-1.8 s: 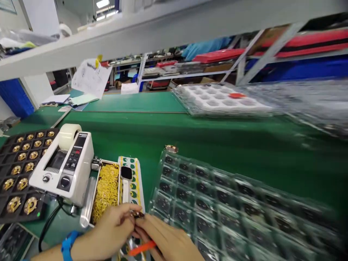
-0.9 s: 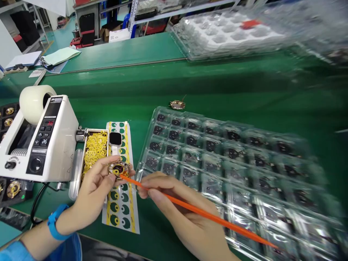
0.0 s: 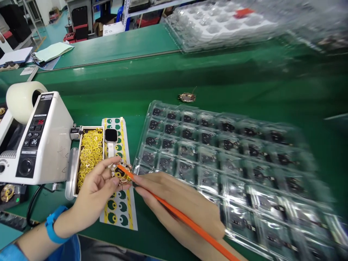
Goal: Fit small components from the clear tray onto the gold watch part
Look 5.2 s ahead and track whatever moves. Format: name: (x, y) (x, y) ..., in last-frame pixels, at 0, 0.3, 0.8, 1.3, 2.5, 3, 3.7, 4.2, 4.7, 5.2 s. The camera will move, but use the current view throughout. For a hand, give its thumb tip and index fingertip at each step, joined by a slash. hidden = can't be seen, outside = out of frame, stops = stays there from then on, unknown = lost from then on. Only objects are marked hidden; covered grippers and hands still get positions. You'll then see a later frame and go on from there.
orange plastic stick: (177, 213) (167, 213) (163, 218) (246, 201) (173, 175) (105, 182) (324, 142) (225, 143) (264, 135) (161, 173)
gold watch case: (122, 173) (122, 172) (120, 175) (119, 188) (117, 171) (85, 154) (91, 159) (99, 161) (105, 169) (121, 177)
left hand: (124, 175)/(124, 159) (127, 176)/(125, 159) (121, 174)/(124, 162) (128, 192)/(124, 183) (117, 176)/(120, 157) (85, 159)/(83, 139) (90, 160)/(87, 143) (97, 163)/(97, 147) (107, 174)/(107, 155) (123, 186)/(126, 162)
right hand: (142, 187)/(131, 184) (133, 185)/(125, 180) (142, 194)/(125, 188) (185, 179)/(159, 193) (139, 185)/(148, 193) (105, 183)/(103, 192) (275, 141)/(249, 142) (236, 143)/(219, 141) (240, 135)/(221, 137) (129, 174)/(132, 181)

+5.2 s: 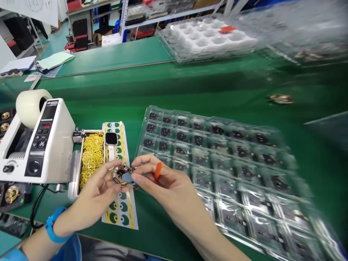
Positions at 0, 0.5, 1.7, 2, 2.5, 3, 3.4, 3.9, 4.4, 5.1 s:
orange plastic stick: (158, 171) (156, 172) (144, 185) (146, 219) (145, 201) (144, 200) (142, 197) (145, 207) (151, 199) (149, 180)
gold watch case: (122, 175) (125, 176) (121, 178) (120, 177) (118, 179) (118, 180) (117, 178) (113, 182) (116, 180) (119, 181)
small round dark component: (127, 177) (126, 177) (122, 177) (120, 176) (118, 177) (119, 178) (117, 176) (113, 181) (115, 178) hidden
left hand: (124, 184)/(127, 162) (126, 184)/(130, 162) (120, 177)/(123, 180) (127, 177)/(112, 175) (125, 182)/(122, 174) (120, 184)/(123, 177) (123, 181)/(117, 176) (120, 187)/(115, 182) (127, 180)/(119, 184) (115, 197)/(123, 178)
right hand: (130, 172)/(133, 180) (130, 170)/(132, 181) (133, 178)/(132, 183) (133, 193)/(123, 191) (132, 180)/(125, 179) (131, 182)/(125, 180) (129, 178)/(126, 181) (128, 182)/(123, 190) (127, 177)/(134, 199) (125, 180)/(127, 193)

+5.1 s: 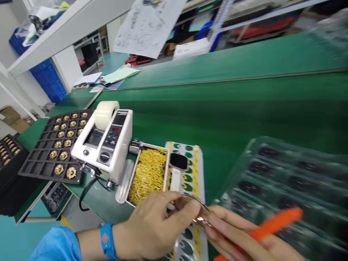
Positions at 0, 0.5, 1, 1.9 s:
orange plastic stick: (261, 232) (265, 232) (270, 233) (247, 213)
gold watch case: (193, 209) (196, 211) (198, 213) (202, 210)
left hand: (183, 223)/(202, 208) (85, 169)/(87, 182) (123, 178)/(122, 191) (193, 205)/(181, 218)

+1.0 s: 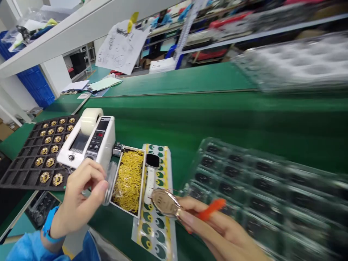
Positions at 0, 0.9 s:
orange plastic stick: (209, 211) (195, 197)
left hand: (105, 178)/(104, 190) (161, 197)/(153, 209)
right hand: (177, 208)/(172, 214) (182, 197)/(179, 216)

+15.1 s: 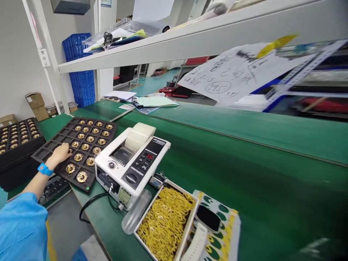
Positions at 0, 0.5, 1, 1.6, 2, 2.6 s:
gold watch case: (70, 151) (68, 149) outside outside (242, 256) (249, 254)
left hand: (72, 153)/(71, 149) (73, 145)/(68, 147) outside outside outside/(229, 232) outside/(252, 242)

